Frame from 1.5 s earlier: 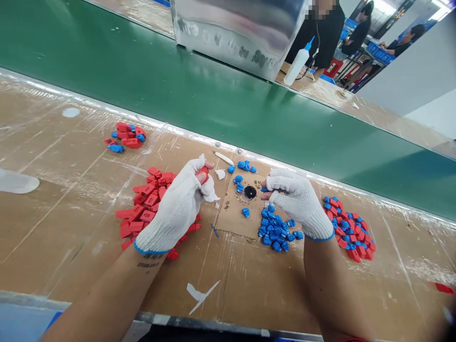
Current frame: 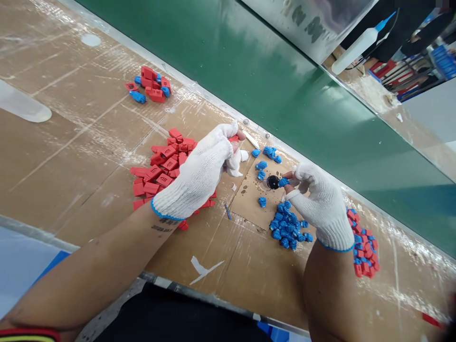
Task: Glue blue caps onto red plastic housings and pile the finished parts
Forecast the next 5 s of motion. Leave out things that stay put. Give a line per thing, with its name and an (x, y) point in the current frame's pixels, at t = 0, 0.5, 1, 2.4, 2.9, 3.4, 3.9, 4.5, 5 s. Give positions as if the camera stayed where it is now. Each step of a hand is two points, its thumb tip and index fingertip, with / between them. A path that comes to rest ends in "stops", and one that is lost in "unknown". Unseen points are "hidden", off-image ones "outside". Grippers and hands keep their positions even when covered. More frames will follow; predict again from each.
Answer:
red plastic housing: (234, 140) (234, 138) (233, 146) (272, 195) (386, 233) hidden hidden hidden hidden
blue plastic cap: (284, 182) (280, 181) (289, 181) (290, 199) (410, 234) hidden hidden hidden hidden
red plastic housing: hidden hidden hidden hidden hidden hidden (192, 157) (235, 160) (260, 175)
left hand: (234, 142)/(242, 137) (235, 141)/(242, 139) (235, 137)/(244, 142) (276, 208)/(266, 196) (291, 213)/(268, 202) (186, 156)/(191, 151) (188, 154)/(192, 153) (232, 167)/(233, 154) (260, 172)/(267, 173)
right hand: (289, 186)/(293, 183) (285, 186)/(290, 180) (293, 185)/(300, 178) (289, 205)/(298, 223) (450, 257)/(360, 229) (360, 183)/(354, 183) (396, 217)/(385, 213) (311, 226)/(301, 220) (352, 212)/(354, 218)

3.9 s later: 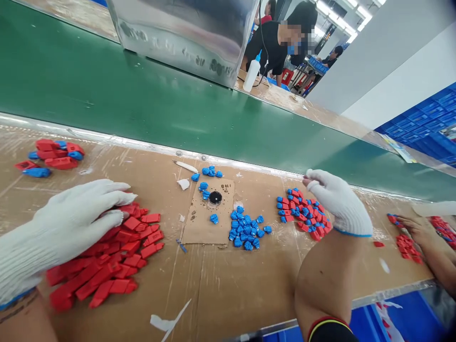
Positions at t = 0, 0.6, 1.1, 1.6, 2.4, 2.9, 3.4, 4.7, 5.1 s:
red plastic housing: (127, 208) (160, 197) (167, 207) (194, 218) (163, 189) stops
blue plastic cap: hidden hidden (267, 197) (199, 213) (218, 196) (217, 197) (220, 195) stops
left hand: (119, 208)/(128, 203) (160, 204)/(153, 193) (167, 204)/(173, 202) (206, 219)/(200, 227) (170, 190)/(169, 181) (171, 190)/(170, 183) (168, 191)/(169, 183) (165, 189)/(167, 190) (165, 190)/(169, 189)
right hand: (308, 184)/(303, 184) (265, 218)/(258, 217) (272, 197)/(274, 201) (210, 221)/(208, 240) (227, 199)/(222, 199) (226, 199)/(221, 200) (228, 198)/(222, 198) (230, 199)/(218, 193) (227, 196)/(220, 191)

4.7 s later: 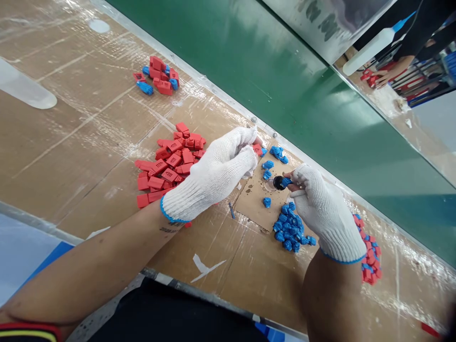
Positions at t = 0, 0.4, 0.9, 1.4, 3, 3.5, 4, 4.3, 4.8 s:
red plastic housing: (256, 150) (257, 149) (280, 183) (274, 188) hidden hidden hidden hidden hidden
blue plastic cap: (286, 181) (286, 181) (340, 191) (304, 192) hidden hidden hidden hidden hidden
pile of blue caps: (291, 228) (291, 228) (291, 228) (291, 228) (291, 228) (287, 224) (298, 209) (311, 204) (309, 205)
left hand: (256, 153)/(260, 155) (254, 154)/(260, 154) (287, 200)/(281, 187) (275, 195)/(278, 189) unknown
right hand: (293, 192)/(283, 180) (290, 187)/(285, 179) (334, 198)/(365, 204) (305, 194)/(311, 204) (368, 251)/(368, 246) (258, 247)/(281, 218) (281, 214)/(286, 201) (302, 209)/(309, 197) (296, 222)/(309, 209)

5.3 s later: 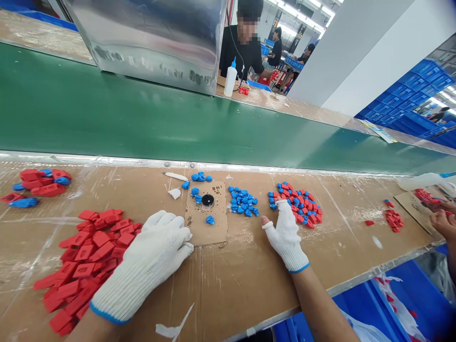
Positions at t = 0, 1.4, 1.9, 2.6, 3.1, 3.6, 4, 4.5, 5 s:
red plastic housing: hidden hidden hidden (153, 228) (162, 203) (155, 199) stops
blue plastic cap: hidden hidden hidden (242, 170) (211, 195) stops
left hand: (183, 237)/(177, 251) (134, 222)/(142, 216) (130, 243)/(148, 228) (142, 229)/(151, 226) (152, 209)/(158, 195) (156, 204)/(155, 192) (156, 204)/(156, 191) (155, 204)/(156, 191) (154, 203)/(158, 194)
right hand: (265, 216)/(275, 201) (255, 198)/(255, 181) (253, 194)/(245, 190) (247, 177)/(246, 179) (222, 196)/(215, 194) (218, 200)/(212, 196) (217, 200)/(211, 196) (219, 198)/(212, 187) (217, 200)/(211, 191)

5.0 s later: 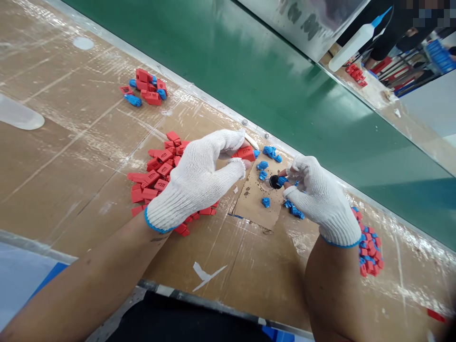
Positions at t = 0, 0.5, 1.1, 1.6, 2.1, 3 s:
red plastic housing: (244, 154) (245, 155) (264, 177) (272, 191) (260, 187) (337, 219)
blue plastic cap: (281, 181) (281, 181) (325, 179) (311, 192) (284, 192) (356, 223)
left hand: (244, 160)/(248, 152) (242, 161)/(245, 147) (265, 184)/(269, 182) (269, 199)/(276, 194) (255, 187)/(260, 193) (294, 208)/(263, 212)
right hand: (289, 189)/(291, 177) (289, 190)/(289, 175) (326, 185)/(335, 187) (308, 198)/(324, 211) (283, 198)/(301, 213) (376, 246)/(313, 229)

